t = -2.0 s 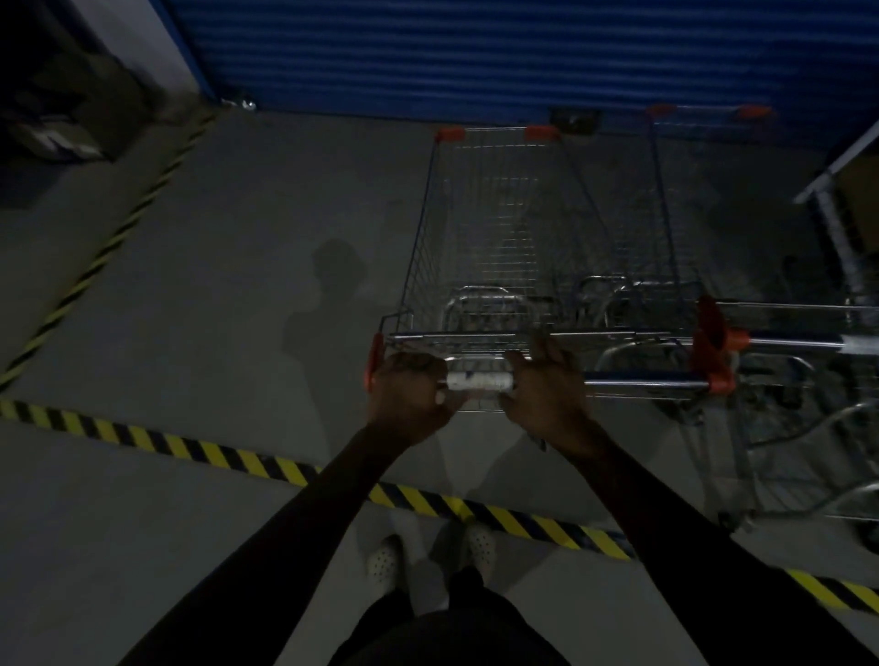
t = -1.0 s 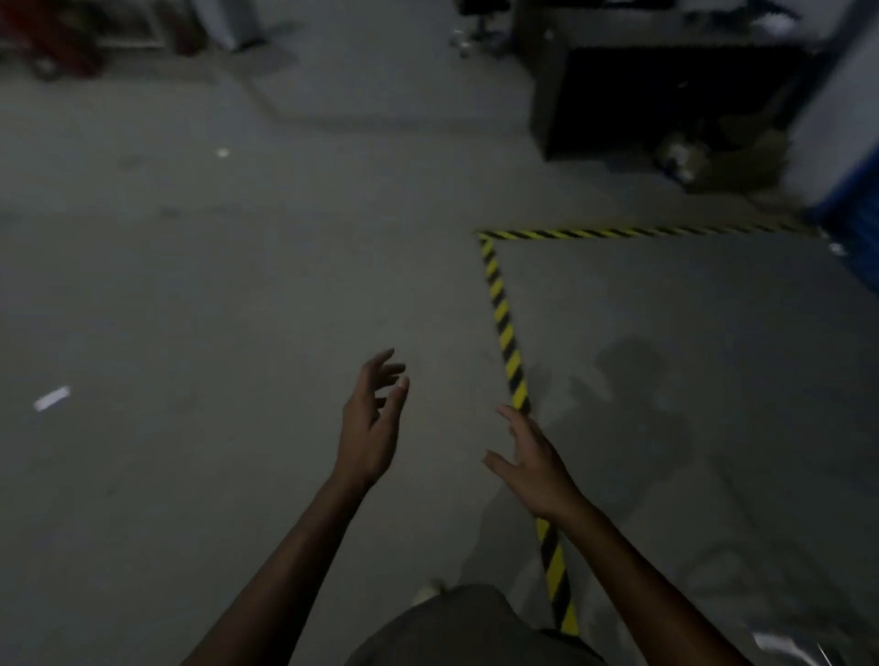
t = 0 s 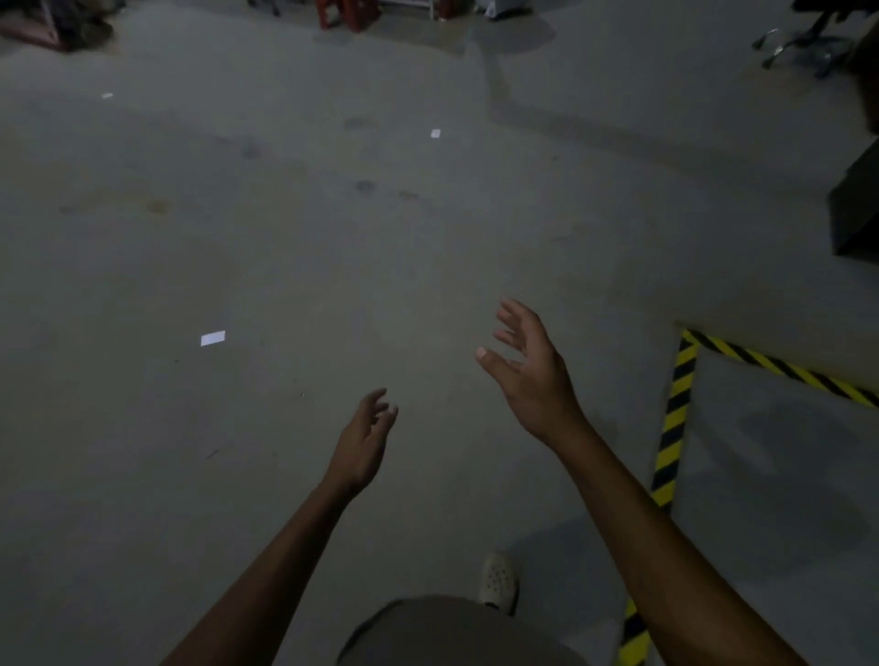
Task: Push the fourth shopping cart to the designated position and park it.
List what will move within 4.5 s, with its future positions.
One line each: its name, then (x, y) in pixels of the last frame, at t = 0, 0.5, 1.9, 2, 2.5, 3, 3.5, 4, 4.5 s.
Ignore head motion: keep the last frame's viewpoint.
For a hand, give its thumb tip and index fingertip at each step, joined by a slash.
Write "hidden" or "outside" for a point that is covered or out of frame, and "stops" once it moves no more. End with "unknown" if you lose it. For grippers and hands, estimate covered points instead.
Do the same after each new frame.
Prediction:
left hand: (395, 405)/(387, 389) (229, 160)/(222, 145) outside outside (132, 3)/(135, 8) outside outside outside outside
right hand: (477, 351)/(501, 304) (393, 314)/(396, 307) (252, 75)/(260, 76) (246, 76)/(254, 77) outside outside (93, 6)/(101, 13) outside outside

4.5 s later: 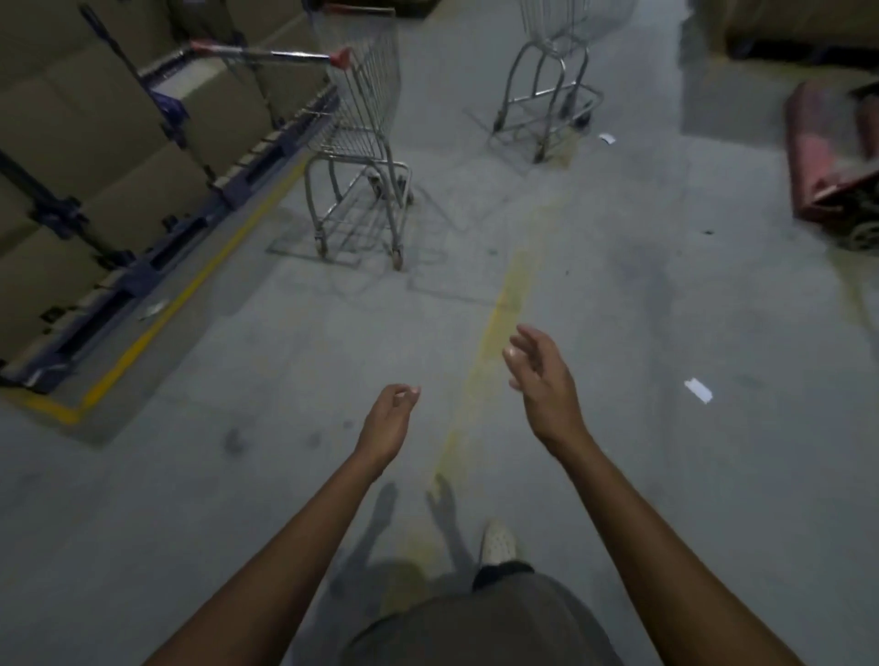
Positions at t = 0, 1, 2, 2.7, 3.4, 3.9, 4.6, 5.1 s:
metal shopping cart with red corners: (350, 121) (350, 121) (343, 126) (365, 122) (364, 117) (383, 137) (436, 170) (476, 220)
left hand: (417, 386)/(416, 392) (333, 101)/(336, 107) (292, 51)/(291, 62) (274, 51)/(277, 63) (241, 45)/(231, 59) (237, 71)/(225, 83) (245, 96)/(243, 103) (270, 121)/(274, 122)
right hand: (509, 348)/(515, 327) (384, 101)/(393, 100) (301, 57)/(310, 61) (283, 59)/(296, 68) (258, 53)/(286, 78) (257, 77)/(280, 107) (243, 99)/(258, 137) (256, 123)/(266, 168)

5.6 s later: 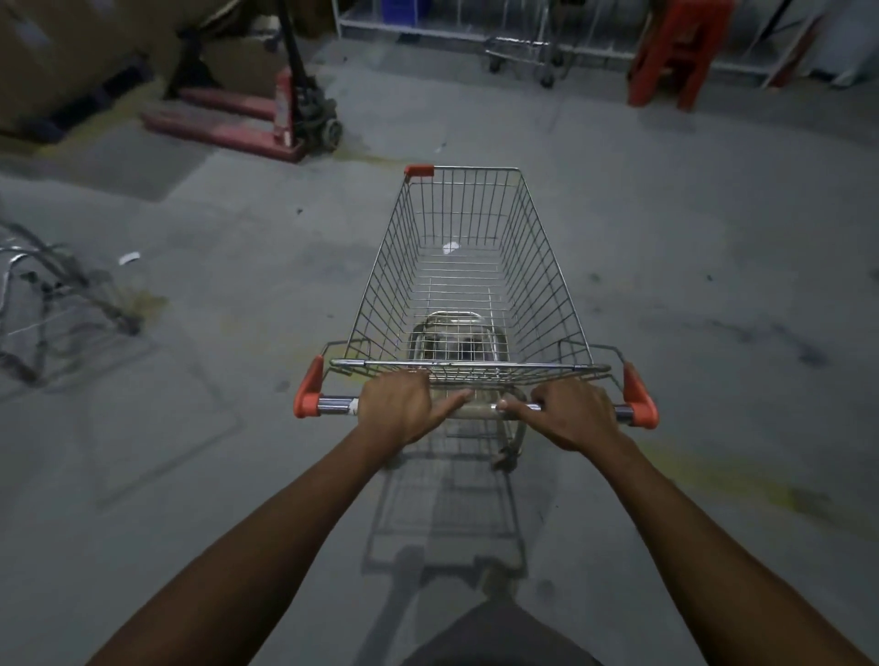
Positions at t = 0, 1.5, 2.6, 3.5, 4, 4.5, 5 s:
metal shopping cart with red corners: (464, 288) (817, 226) outside outside outside outside hidden
left hand: (470, 394)/(415, 405) (720, 271)/(674, 262) outside outside outside outside outside
right hand: (503, 403)/(544, 419) (737, 299)/(757, 348) outside outside outside outside outside

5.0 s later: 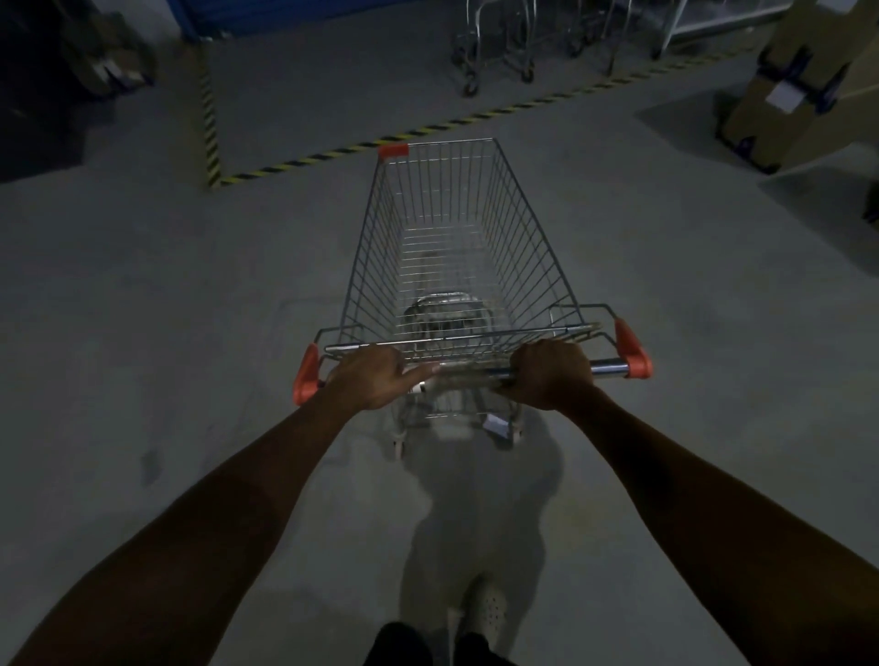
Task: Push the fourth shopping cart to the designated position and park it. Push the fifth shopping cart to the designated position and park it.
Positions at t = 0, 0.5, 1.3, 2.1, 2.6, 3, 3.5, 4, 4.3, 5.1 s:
metal shopping cart with red corners: (450, 261) (437, 118) outside outside outside outside outside outside outside outside
left hand: (436, 363)/(382, 389) (436, 202)/(402, 228) (448, 67)/(446, 73) outside/(445, 5) outside outside outside outside outside outside
right hand: (491, 381)/(527, 373) (479, 224)/(505, 220) (492, 79)/(512, 79) (484, 4)/(496, 5) outside outside outside outside outside outside

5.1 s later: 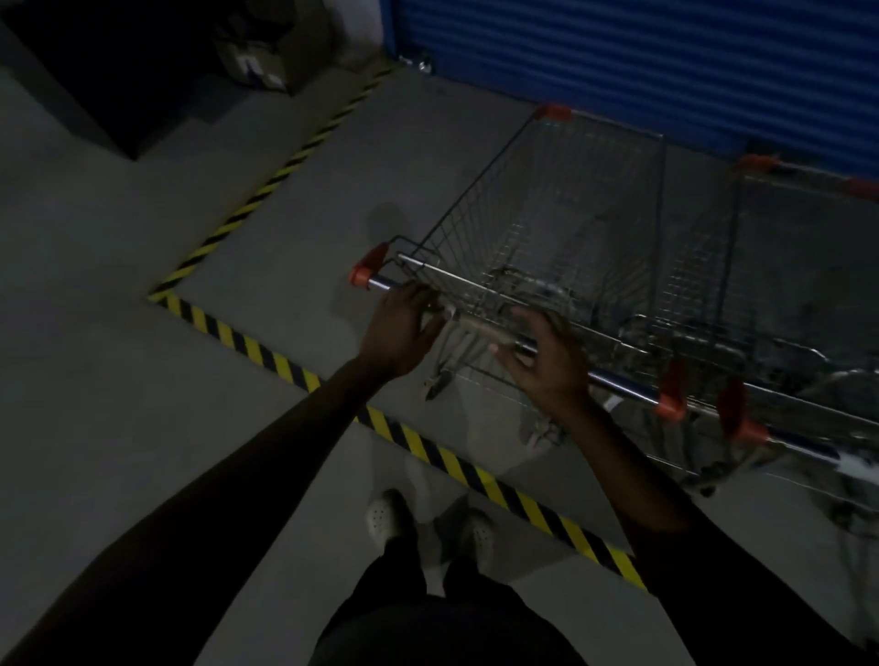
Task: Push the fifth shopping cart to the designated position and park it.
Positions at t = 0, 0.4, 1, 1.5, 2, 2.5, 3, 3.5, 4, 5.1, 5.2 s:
metal shopping cart with red corners: (556, 261) (502, 333) (502, 333) hidden hidden hidden hidden hidden hidden hidden hidden
left hand: (443, 314)/(432, 306) (234, 378)/(213, 348) outside outside outside outside outside outside unknown
right hand: (493, 345)/(511, 315) (286, 403)/(302, 354) outside outside outside outside outside outside outside unknown

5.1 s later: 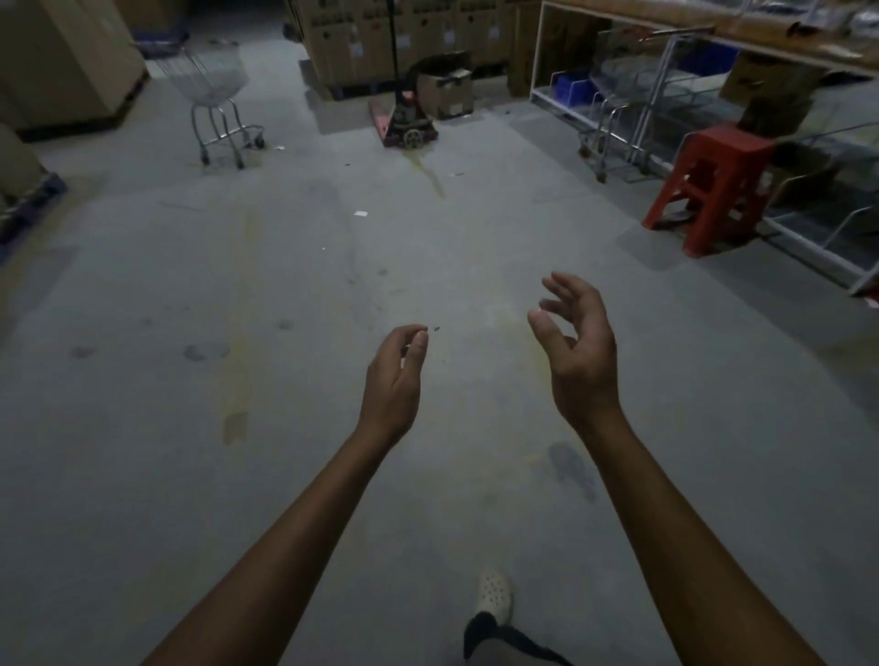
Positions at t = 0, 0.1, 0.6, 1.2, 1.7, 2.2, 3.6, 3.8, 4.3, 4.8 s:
left hand: (420, 332)/(429, 331) (434, 256)/(441, 261) (463, 113)/(466, 120) (480, 136)/(479, 142) (519, 62)/(514, 74) (518, 21)/(516, 29) (614, 8)/(614, 14) (626, 7)/(627, 15) (651, 8)/(651, 17) (667, 30)/(659, 39)
right hand: (537, 308)/(552, 272) (536, 274)/(550, 250) (521, 261)/(535, 250) (513, 89)/(526, 84) (543, 81)/(553, 78) (540, 85)/(548, 82) (619, 29)/(627, 28) (631, 25)/(640, 21) (657, 9)/(667, 10) (673, 30)/(674, 34)

